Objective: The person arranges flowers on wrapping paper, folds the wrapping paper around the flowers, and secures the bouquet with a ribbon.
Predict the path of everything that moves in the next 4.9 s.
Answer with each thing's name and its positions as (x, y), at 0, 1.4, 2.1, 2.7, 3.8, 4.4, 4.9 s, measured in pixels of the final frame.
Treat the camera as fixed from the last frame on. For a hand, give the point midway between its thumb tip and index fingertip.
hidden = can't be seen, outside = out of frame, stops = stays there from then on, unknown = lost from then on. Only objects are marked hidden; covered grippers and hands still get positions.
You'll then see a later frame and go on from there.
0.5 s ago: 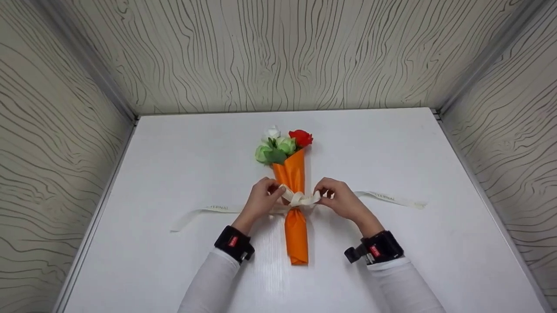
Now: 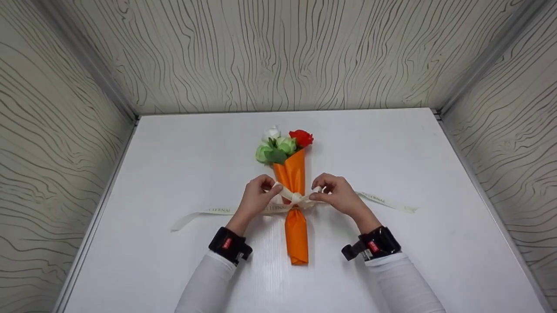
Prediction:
left hand: (285, 194) (266, 194) (251, 198) (242, 205) (233, 205) (233, 203) unknown
right hand: (319, 201) (329, 191) (340, 198) (345, 204) (347, 214) (346, 217) unknown

